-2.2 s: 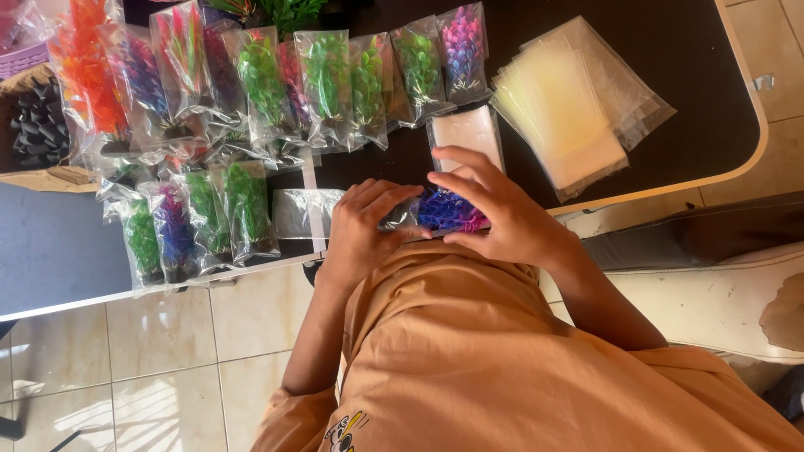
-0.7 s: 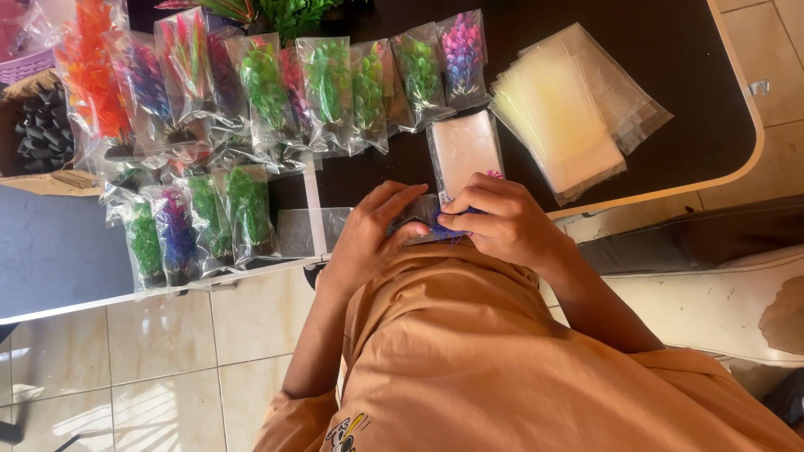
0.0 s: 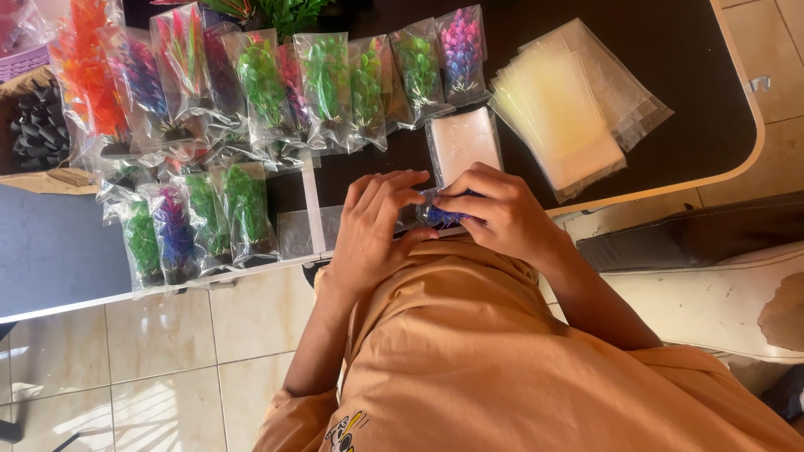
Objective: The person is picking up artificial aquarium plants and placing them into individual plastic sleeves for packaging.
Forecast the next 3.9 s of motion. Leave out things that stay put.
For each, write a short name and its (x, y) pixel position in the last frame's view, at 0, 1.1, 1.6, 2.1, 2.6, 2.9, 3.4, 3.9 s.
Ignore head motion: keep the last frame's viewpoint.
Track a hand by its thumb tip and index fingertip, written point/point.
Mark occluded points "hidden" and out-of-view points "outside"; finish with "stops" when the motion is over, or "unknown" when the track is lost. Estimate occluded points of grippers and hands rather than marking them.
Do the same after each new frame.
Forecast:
left hand: (443, 232)/(423, 198) (437, 228)/(426, 228) (428, 217)/(419, 215) (434, 220)/(432, 212) (440, 234)/(422, 190) (425, 237)/(410, 177) (428, 234)/(428, 199) (416, 226)/(421, 196)
right hand: (455, 204)/(437, 208) (461, 196)/(435, 211) (459, 197)/(423, 202) (446, 206)/(435, 210) (447, 207)/(436, 223) (445, 205)/(437, 221) (445, 209)/(437, 228) (442, 223)/(433, 199)

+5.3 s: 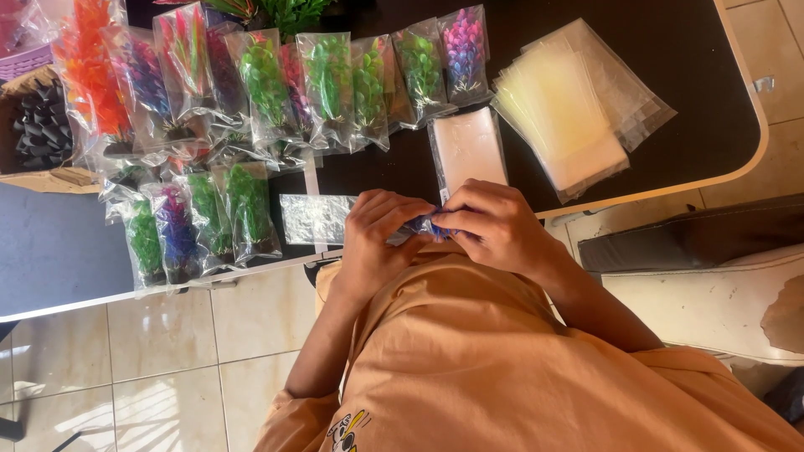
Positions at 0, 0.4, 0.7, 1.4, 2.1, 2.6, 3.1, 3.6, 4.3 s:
blue and pink artificial plant: (433, 222) (435, 219) (434, 212) (431, 223) (436, 215) (437, 219) (443, 202) stops
clear plastic sleeve: (352, 220) (348, 221) (341, 223) (344, 222) (347, 214) (354, 216) (374, 179) (375, 135) (372, 143)
left hand: (442, 233)/(432, 210) (444, 231)/(428, 203) (421, 224)/(416, 210) (423, 220)/(421, 212) (427, 242)/(421, 195) (436, 232)/(434, 206) (432, 216)/(419, 218) (426, 207)/(421, 212) (442, 221)/(445, 217)
right hand: (444, 218)/(438, 227) (446, 216)/(441, 226) (438, 246)/(424, 220) (445, 228)/(440, 229) (448, 216)/(446, 231) (449, 220)/(447, 238) (459, 207)/(449, 218) (459, 213)/(446, 222) (455, 213)/(443, 227)

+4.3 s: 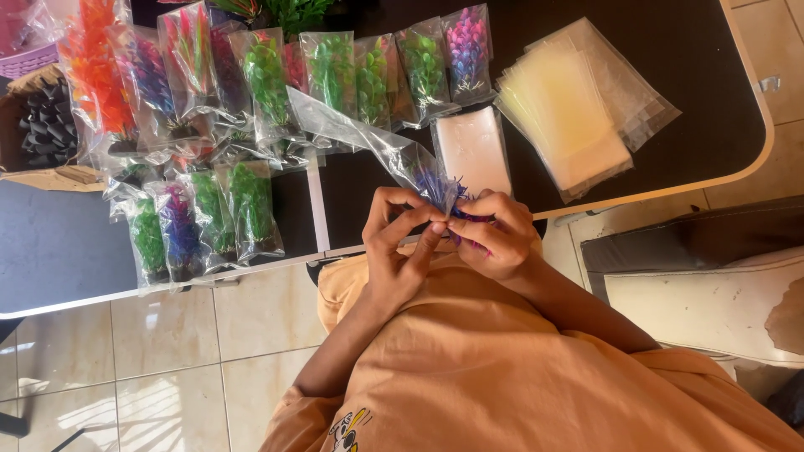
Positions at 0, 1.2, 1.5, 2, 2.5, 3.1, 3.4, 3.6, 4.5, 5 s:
blue and pink artificial plant: (443, 197) (443, 199) (437, 205) (451, 191) (442, 210) (448, 201) (438, 208) (431, 208) (447, 182) (424, 176)
clear plastic sleeve: (374, 142) (374, 94) (371, 107) (375, 106) (389, 101) (377, 114) (366, 118) (385, 101) (434, 127) (425, 115)
left hand: (444, 220)/(448, 216) (435, 208)/(422, 197) (428, 209)/(433, 214) (408, 215)/(405, 202) (434, 226)/(425, 216) (437, 220)/(435, 222) (430, 228)/(430, 228) (424, 234)/(421, 228) (450, 232)/(448, 226) (422, 216)/(414, 216)
right hand: (458, 213)/(445, 226) (443, 218)/(461, 205) (440, 218)/(456, 220) (460, 205)/(486, 201) (449, 221)/(449, 216) (463, 197)/(453, 195) (445, 224)/(451, 200) (436, 222)/(460, 166) (455, 188)/(472, 200) (439, 219)/(446, 199)

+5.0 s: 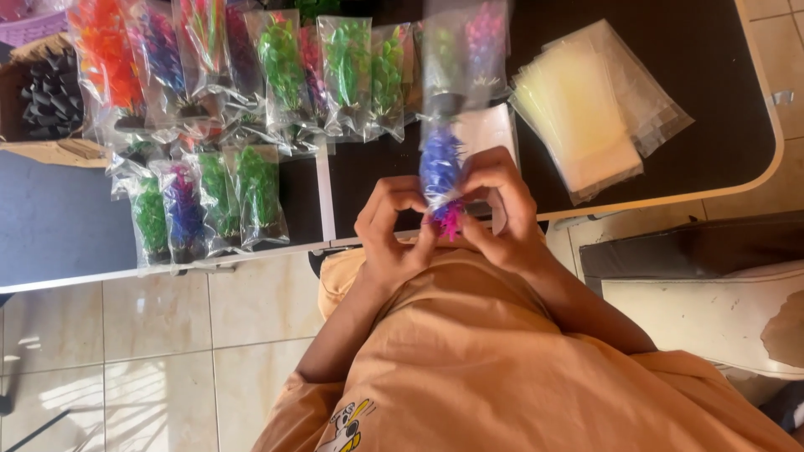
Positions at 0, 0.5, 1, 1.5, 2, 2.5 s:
blue and pink artificial plant: (441, 168) (453, 173) (451, 157) (448, 179) (461, 177) (432, 172)
clear plastic sleeve: (446, 107) (460, 135) (454, 125) (442, 159) (456, 162) (430, 156)
left hand: (436, 209)/(427, 209) (442, 213)/(446, 213) (457, 214)/(439, 204) (458, 219)/(452, 215) (459, 224)/(463, 215) (441, 204)/(428, 196)
right hand: (453, 213)/(461, 193) (453, 203)/(468, 206) (457, 184)/(475, 188) (451, 202)/(470, 204) (469, 181)/(483, 194) (447, 212)/(443, 171)

